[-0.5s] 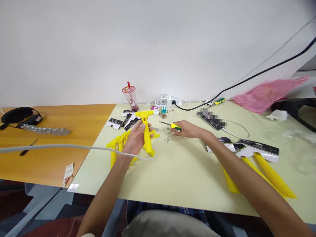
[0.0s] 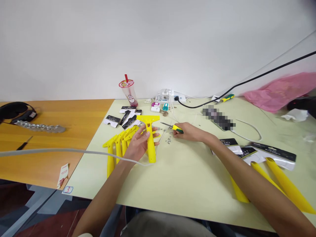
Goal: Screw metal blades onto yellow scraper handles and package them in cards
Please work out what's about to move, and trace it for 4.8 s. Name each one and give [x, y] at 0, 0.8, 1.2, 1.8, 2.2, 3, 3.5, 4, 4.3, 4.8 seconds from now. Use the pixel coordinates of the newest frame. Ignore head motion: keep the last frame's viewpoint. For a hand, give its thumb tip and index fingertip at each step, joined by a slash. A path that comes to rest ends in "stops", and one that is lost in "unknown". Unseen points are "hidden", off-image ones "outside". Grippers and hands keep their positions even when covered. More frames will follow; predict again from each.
green and yellow screwdriver: [176, 128] [167, 123] [147, 119] [148, 115] [146, 121] [141, 122] [144, 114] [181, 75] [222, 66] [296, 46]
yellow scraper handle: [150, 139] [129, 132] [126, 132] [123, 131] [118, 130] [117, 130] [119, 130] [132, 135] [155, 129] [201, 105]
metal scraper blade: hidden hidden hidden [144, 125] hidden hidden hidden hidden [166, 94] [198, 71]
yellow clamp plate: hidden hidden hidden hidden hidden hidden [147, 122] [165, 98] [188, 92] [233, 73]
left hand: [151, 132]/[151, 125] [128, 123]/[127, 119] [127, 123]/[126, 119] [123, 122]/[123, 118] [118, 122]/[118, 118] [117, 122]/[116, 118] [119, 122]/[117, 118] [138, 127]/[137, 120] [167, 112]/[166, 109] [205, 74]/[191, 92]
right hand: [177, 135]/[177, 135] [164, 131]/[168, 130] [149, 129]/[150, 124] [150, 125]/[149, 122] [148, 129]/[148, 127] [143, 136]/[142, 127] [147, 127]/[148, 119] [159, 96]/[178, 89] [183, 89]/[208, 84] [226, 68]/[254, 70]

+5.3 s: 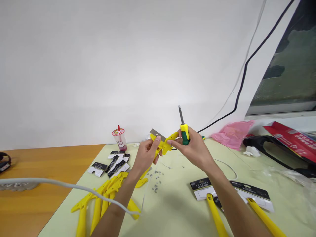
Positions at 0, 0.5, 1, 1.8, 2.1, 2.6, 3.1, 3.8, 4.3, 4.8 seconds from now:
green and yellow screwdriver: [184, 129] [196, 126] [184, 129] [192, 127] [182, 133] [183, 133] stops
yellow scraper handle: [154, 155] [152, 165] [155, 171] [152, 168] [153, 171] [153, 171] [154, 170] [151, 170] [154, 168] [155, 168]
metal scraper blade: [158, 135] [166, 142] [163, 140] [166, 145] [165, 144] [162, 142] [168, 146] [177, 152] [171, 146] [172, 147]
yellow clamp plate: [171, 140] [174, 140] [173, 146] [174, 137] [171, 145] [170, 148] [170, 149] [168, 148] [169, 149] [170, 150]
left hand: [162, 137]/[160, 150] [166, 142]/[164, 154] [170, 144]/[167, 157] [167, 142]/[164, 156] [169, 144]/[166, 158] [174, 151]/[169, 156] [175, 154]/[169, 158] [172, 152]/[168, 157] [174, 153]/[170, 158] [175, 153]/[172, 160]
right hand: [168, 138]/[179, 137] [172, 137]/[188, 133] [168, 141]/[179, 138] [172, 139]/[187, 136] [170, 145]/[180, 142] [171, 148]/[182, 142] [170, 149]/[181, 142] [170, 145]/[182, 142] stops

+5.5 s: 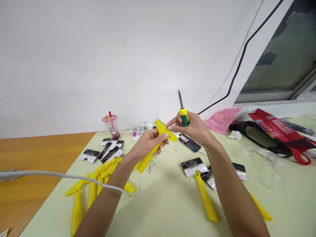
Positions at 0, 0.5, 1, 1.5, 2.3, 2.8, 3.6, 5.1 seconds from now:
green and yellow screwdriver: [183, 113] [185, 113] [184, 114] [188, 112] [188, 113] [190, 110] [162, 156] [160, 150]
yellow scraper handle: [152, 151] [153, 151] [154, 151] [155, 149] [156, 149] [152, 146] [129, 173] [135, 180]
metal scraper blade: [167, 127] [167, 126] [167, 124] [167, 123] [167, 123] [166, 123] hidden [144, 156]
yellow clamp plate: [166, 131] [165, 130] [165, 129] [165, 127] [166, 128] [163, 126] [131, 153] [141, 159]
left hand: [172, 134]/[167, 139] [170, 133]/[168, 140] [170, 133]/[168, 130] [170, 130]/[168, 130] [171, 132]/[169, 129] [168, 132]/[166, 129] [135, 155]/[132, 156] [145, 162]/[144, 163]
right hand: [167, 128]/[181, 124] [168, 127]/[183, 123] [166, 126]/[182, 125] [169, 121]/[184, 124] [171, 123]/[186, 124] [174, 117]/[182, 123] [161, 160]/[164, 160] [158, 154]/[159, 152]

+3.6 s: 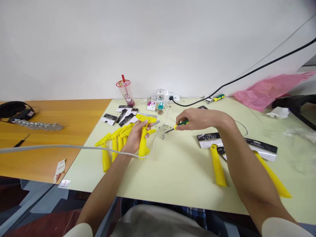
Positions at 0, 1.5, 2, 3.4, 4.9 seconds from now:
green and yellow screwdriver: [178, 126] [177, 119] [172, 120] stops
yellow scraper handle: [144, 137] [149, 143] [151, 146] stops
metal scraper blade: hidden [159, 124] [165, 127] stops
yellow clamp plate: [146, 119] [156, 127] [161, 130] stops
left hand: [150, 122]/[146, 122] [160, 129]/[158, 130] [163, 133]/[162, 133] stops
right hand: [176, 129]/[180, 129] [176, 122]/[175, 121] [170, 123]/[170, 122] [171, 123]/[169, 120] [178, 118]/[167, 122]

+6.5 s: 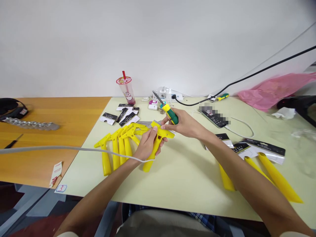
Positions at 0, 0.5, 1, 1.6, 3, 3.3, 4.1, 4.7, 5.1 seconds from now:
green and yellow screwdriver: [167, 109] [166, 112] [167, 110] [170, 124] [167, 114] [166, 115] [171, 111] [171, 109] [177, 104]
yellow scraper handle: [155, 148] [154, 151] [153, 147] [147, 141] [151, 146] [151, 147] [152, 136] stops
metal scraper blade: [163, 126] [163, 129] [160, 125] [147, 119] [153, 123] [155, 124] [159, 119] [157, 117] [160, 116]
yellow clamp plate: [162, 130] [161, 133] [158, 129] [146, 123] [152, 127] [154, 128] [158, 123] [157, 121] [156, 120]
left hand: [160, 126]/[163, 137] [159, 129]/[162, 139] [155, 127]/[159, 135] [143, 121]/[149, 125] [152, 125]/[157, 130] [153, 126]/[158, 132] [158, 132]/[152, 116] [154, 135]/[161, 122] [156, 131]/[158, 122]
right hand: [161, 127]/[166, 121] [159, 132]/[167, 124] [160, 124]/[168, 121] [172, 136]/[172, 130] [155, 129]/[165, 123] [156, 132]/[167, 124] [158, 129]/[170, 120] [159, 126]/[169, 119] [163, 115]/[170, 117]

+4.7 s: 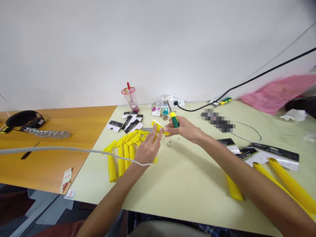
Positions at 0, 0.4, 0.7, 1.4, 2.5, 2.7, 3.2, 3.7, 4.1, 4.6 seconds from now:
green and yellow screwdriver: [173, 116] [177, 112] [182, 107] [177, 113] [171, 138] [171, 137] [180, 118] [170, 131] stops
yellow scraper handle: [156, 142] [155, 141] [155, 150] [153, 151] [150, 147] [150, 147] [154, 152] [156, 154] stops
metal scraper blade: [160, 124] [162, 123] [164, 122] [164, 128] [159, 125] [160, 125] [168, 131] hidden hidden hidden
left hand: [158, 141]/[164, 128] [159, 137]/[161, 129] [165, 135]/[157, 131] [161, 137]/[157, 134] [157, 133]/[151, 131] [157, 134]/[152, 132] [164, 138]/[159, 138] [166, 141]/[162, 140] [168, 142]/[163, 141] [169, 145]/[164, 142]
right hand: [162, 133]/[172, 125] [164, 122]/[172, 123] [169, 125]/[173, 119] [174, 113]/[180, 126] [169, 147]/[171, 146] [169, 145]/[174, 144] [167, 124]/[173, 124] [160, 138]/[168, 137] [162, 140]/[169, 137] [164, 144]/[172, 136]

